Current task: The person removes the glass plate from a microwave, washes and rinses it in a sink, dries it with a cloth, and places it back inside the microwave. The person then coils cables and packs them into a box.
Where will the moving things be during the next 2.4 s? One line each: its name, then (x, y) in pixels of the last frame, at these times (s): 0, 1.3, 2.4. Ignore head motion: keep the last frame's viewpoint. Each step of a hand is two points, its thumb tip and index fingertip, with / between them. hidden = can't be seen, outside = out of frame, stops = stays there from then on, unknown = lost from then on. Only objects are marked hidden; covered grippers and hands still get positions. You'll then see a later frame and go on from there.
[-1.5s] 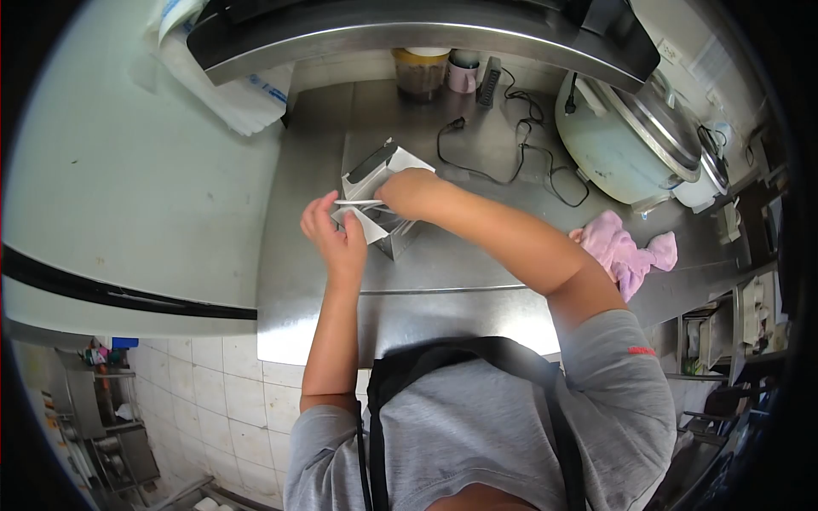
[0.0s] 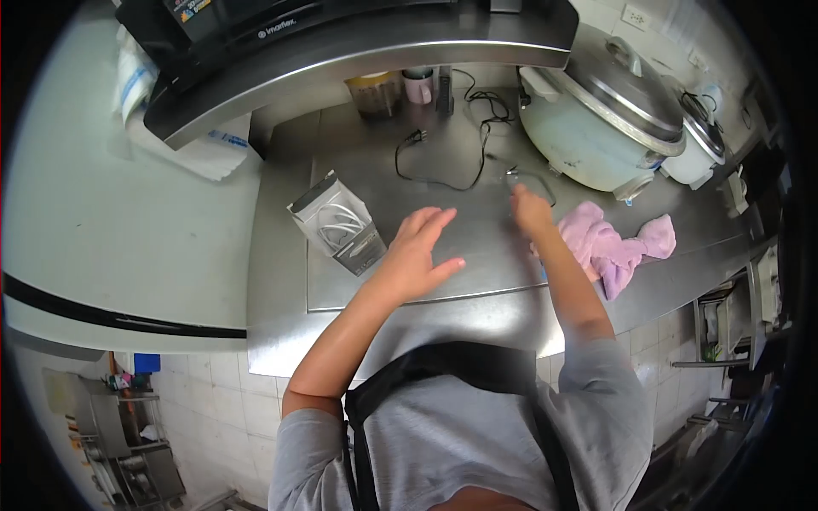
short black cable: (534, 183) (321, 253) (322, 227)
left hand: (455, 261)/(445, 209) (285, 220)/(298, 220) (301, 229)/(298, 219)
right hand: (513, 198)/(516, 194) (365, 261)/(368, 249) (345, 240)/(349, 241)

